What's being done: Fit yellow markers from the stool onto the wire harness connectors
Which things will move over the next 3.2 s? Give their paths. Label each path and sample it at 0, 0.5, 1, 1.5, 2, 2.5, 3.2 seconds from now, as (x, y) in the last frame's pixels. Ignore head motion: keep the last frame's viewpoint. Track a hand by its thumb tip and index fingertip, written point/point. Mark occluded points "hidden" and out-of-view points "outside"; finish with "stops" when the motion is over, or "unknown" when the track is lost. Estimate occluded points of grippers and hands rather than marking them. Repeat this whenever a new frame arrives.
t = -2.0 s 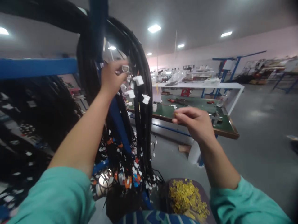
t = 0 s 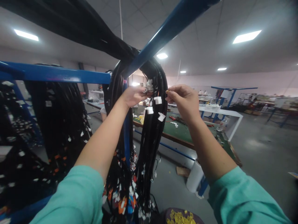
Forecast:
small yellow marker: (167, 92) (152, 86) (146, 84) hidden hidden hidden hidden
grey-white wire harness connector: (148, 90) (147, 88) (144, 85) (142, 86) (143, 84) (144, 84) (145, 84)
left hand: (145, 87)/(150, 85) (144, 91)/(148, 88) (146, 84)/(143, 86) (150, 89)/(145, 85) (149, 92)/(147, 85) stops
right hand: (167, 91)/(169, 91) (154, 86)/(152, 86) (148, 86)/(146, 87) (149, 86)/(146, 89) stops

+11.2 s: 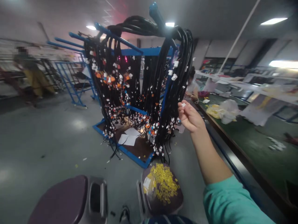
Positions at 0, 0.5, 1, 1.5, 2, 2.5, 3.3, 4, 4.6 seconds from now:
small white plastic clip: (183, 105) (159, 95) (162, 83) (170, 81) (169, 67) (164, 50) (169, 45) (172, 48) (172, 49)
grey-white wire harness connector: hidden hidden hidden hidden (179, 59) (175, 53) (177, 50) (172, 52) (172, 53)
right hand: (181, 105)/(184, 102) (157, 94)/(161, 93) (160, 82)/(164, 83) (168, 82)/(171, 81) (166, 68)/(171, 66) (162, 51)/(165, 49) (168, 45)/(169, 44) (171, 48)/(174, 48) (169, 52)/(174, 48)

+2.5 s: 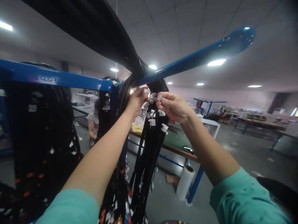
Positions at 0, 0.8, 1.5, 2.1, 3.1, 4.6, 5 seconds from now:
small white plastic clip: (159, 97) (160, 91) (153, 93) (154, 94) (155, 95) (150, 93) (150, 94)
left hand: (150, 92)/(148, 90) (149, 82)/(150, 87) (152, 86)/(150, 87) stops
right hand: (157, 98)/(158, 96) (158, 90)/(159, 89) (151, 93)/(154, 93) (152, 97)/(157, 94) (154, 98)/(157, 92) (152, 96)/(150, 95) (152, 96)/(150, 95)

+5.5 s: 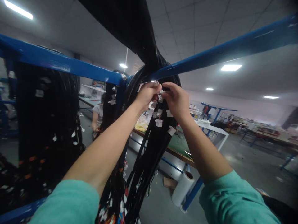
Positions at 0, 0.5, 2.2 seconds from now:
left hand: (161, 86)/(160, 88) (159, 87)/(158, 89) (156, 116)/(157, 113)
right hand: (163, 93)/(160, 87) (161, 92)/(157, 89) outside

